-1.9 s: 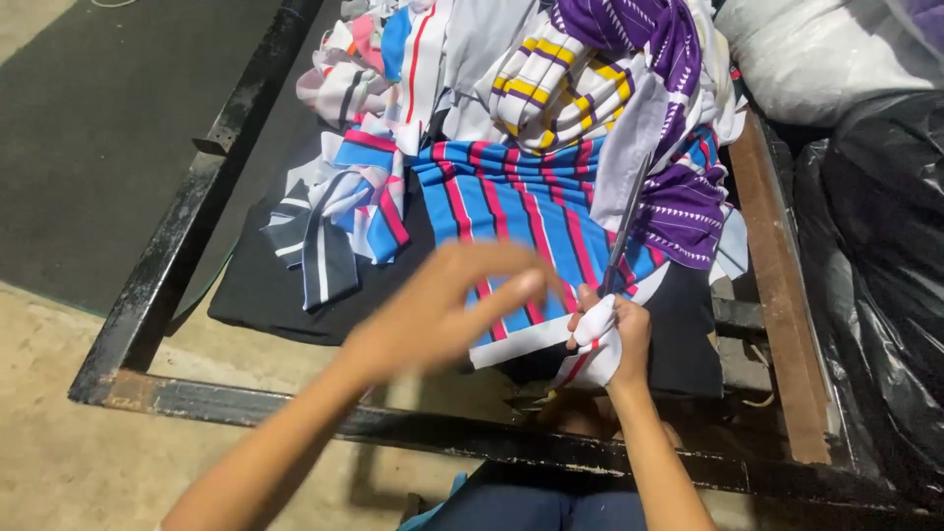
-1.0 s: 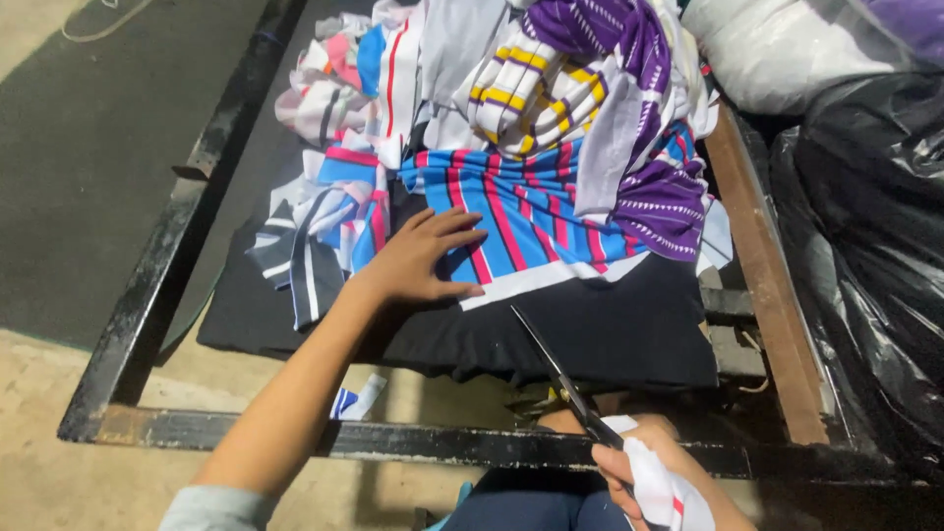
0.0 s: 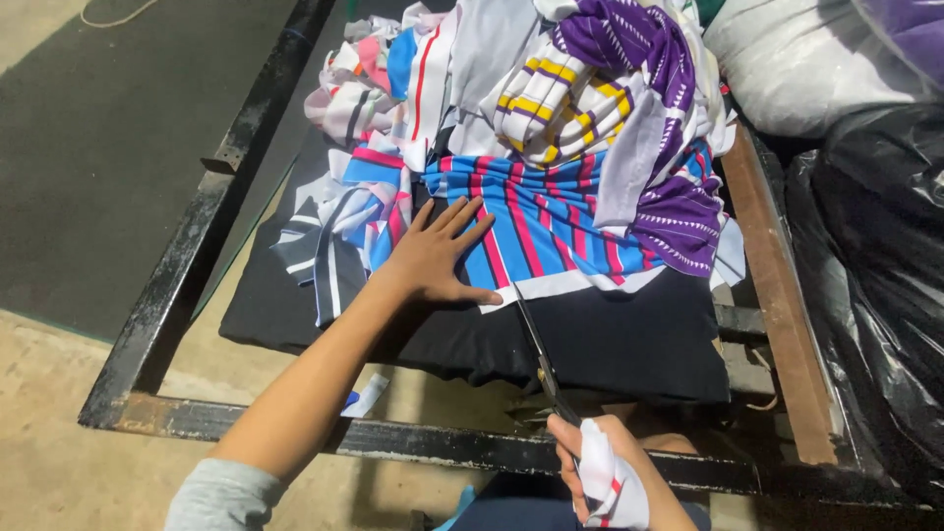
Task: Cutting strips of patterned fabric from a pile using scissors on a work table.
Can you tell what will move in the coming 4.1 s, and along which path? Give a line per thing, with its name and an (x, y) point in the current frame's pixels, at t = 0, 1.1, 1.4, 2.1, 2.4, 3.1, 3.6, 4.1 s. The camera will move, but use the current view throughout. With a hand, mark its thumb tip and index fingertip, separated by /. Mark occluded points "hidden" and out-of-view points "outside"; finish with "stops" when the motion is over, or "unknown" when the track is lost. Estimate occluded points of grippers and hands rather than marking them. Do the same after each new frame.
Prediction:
large black scissors with cloth-wrapped handle: (552, 386) (548, 386) (545, 386) (544, 382) (540, 373) (538, 370) (536, 368) (532, 363)
right hand: (551, 416)/(578, 464) (548, 412)/(575, 461) (543, 417)/(584, 453) (549, 412)/(579, 461) (528, 404)/(563, 468) (526, 401)/(562, 462) (524, 399)/(562, 458) (519, 395)/(556, 453)

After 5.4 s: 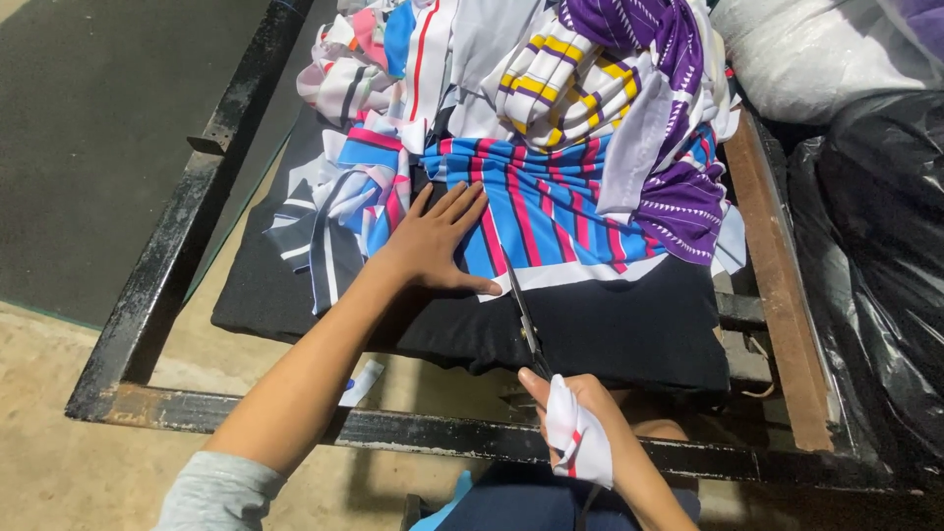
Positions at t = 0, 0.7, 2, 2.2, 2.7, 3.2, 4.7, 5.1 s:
large black scissors with cloth-wrapped handle: (531, 339) (528, 334) (524, 322) (524, 322) (523, 318) (524, 321) (569, 379) (557, 356)
right hand: (515, 370)/(549, 431) (510, 362)/(547, 427) (508, 347)/(539, 409) (507, 346)/(542, 403) (506, 346)/(548, 401) (528, 353)/(554, 408) (563, 407)/(598, 454) (553, 391)/(586, 437)

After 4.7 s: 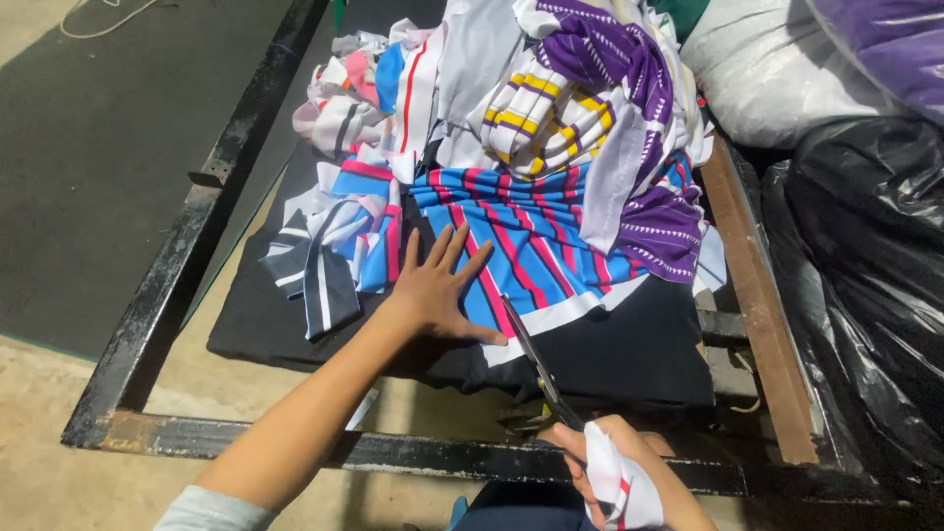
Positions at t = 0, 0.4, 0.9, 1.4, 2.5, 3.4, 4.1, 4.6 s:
large black scissors with cloth-wrapped handle: (553, 395) (541, 373) (533, 370) (534, 365) (537, 373) (531, 366) (527, 366) (604, 381)
left hand: (502, 343)/(490, 240) (483, 326)/(463, 223) (482, 327)/(462, 223) (485, 319)/(461, 223) (485, 320)/(461, 222) (485, 324)/(462, 225) (483, 327)/(461, 226) (517, 327)/(524, 270)
right hand: (548, 423)/(582, 469) (538, 408)/(571, 452) (528, 398)/(566, 448) (523, 398)/(562, 447) (528, 402)/(572, 450) (524, 398)/(559, 449) (520, 399)/(557, 444) (614, 435)/(612, 457)

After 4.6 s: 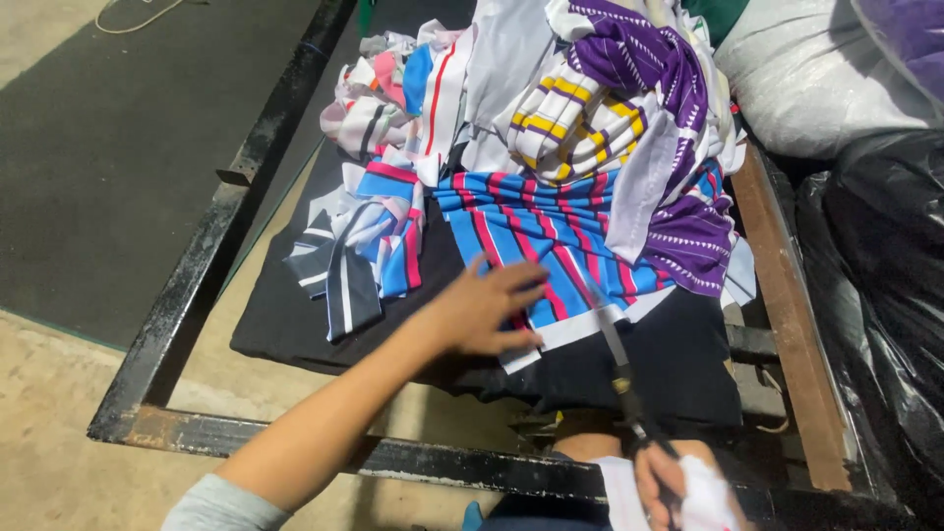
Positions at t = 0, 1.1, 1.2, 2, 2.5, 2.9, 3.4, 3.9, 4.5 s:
large black scissors with cloth-wrapped handle: (625, 391) (608, 410) (606, 410) (605, 396) (603, 398) (603, 399) (613, 408) (603, 400) (600, 399)
left hand: (540, 334)/(548, 275) (533, 330)/(505, 229) (534, 330)/(502, 228) unknown
right hand: (634, 446)/(633, 469) (628, 440)/(646, 482) (628, 455)/(650, 495) (618, 441)/(661, 484) (615, 443)/(661, 485) (622, 451)/(657, 491) (619, 455)/(665, 498) (618, 449)/(656, 484) (613, 451)/(655, 487)

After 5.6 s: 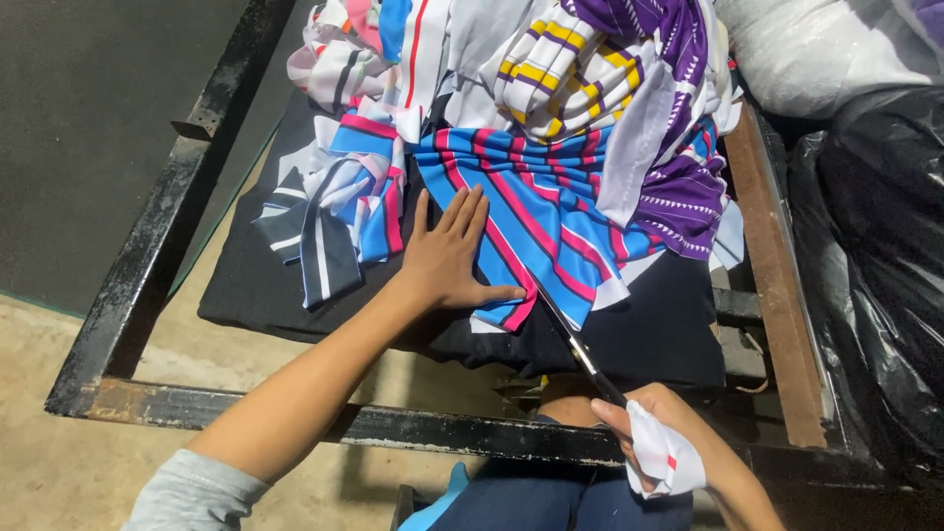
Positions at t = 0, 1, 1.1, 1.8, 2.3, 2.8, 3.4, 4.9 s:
large black scissors with cloth-wrapped handle: (584, 360) (579, 354) (578, 354) (570, 345) (570, 345) (595, 363) (589, 356) (576, 349)
right hand: (594, 412)/(637, 439) (595, 412)/(634, 430) (595, 412)/(629, 430) (580, 391)/(621, 423) (581, 399)/(629, 420) (598, 411)/(648, 445) (598, 401)/(649, 438) (587, 391)/(623, 433)

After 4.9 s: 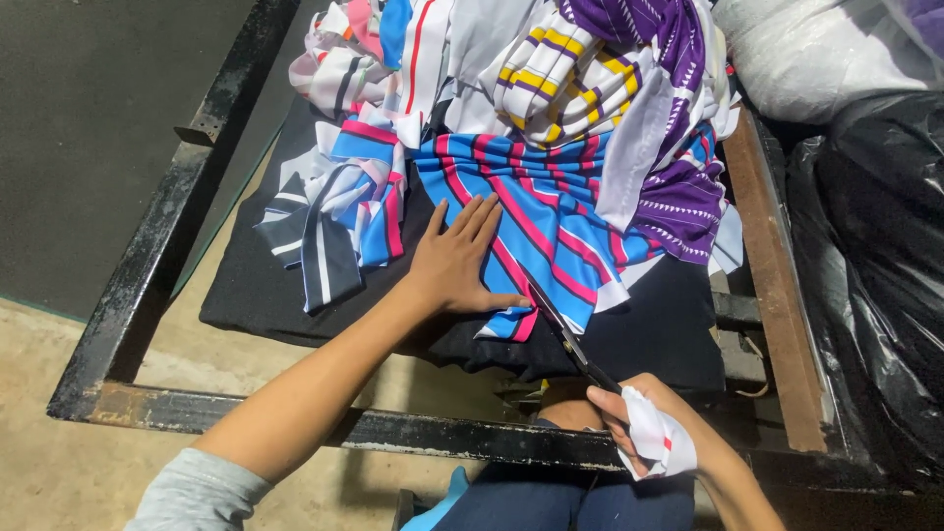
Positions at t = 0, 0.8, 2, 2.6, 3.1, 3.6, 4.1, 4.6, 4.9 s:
large black scissors with cloth-wrapped handle: (577, 353) (575, 350) (580, 350) (648, 258) (613, 241) (605, 244) (603, 186) (618, 287) (630, 241)
blue fabric with pink stripes: hidden (530, 223) (528, 221) (536, 219) (537, 225) (532, 226) (540, 228) (556, 249) (557, 250)
right hand: (587, 394)/(623, 436) (577, 395)/(631, 424) (595, 391)/(640, 438) (607, 305)/(611, 325) (588, 262)/(588, 277) (579, 277)/(578, 300) (580, 203)/(572, 219) (591, 322)/(585, 339) (580, 262)/(578, 278)

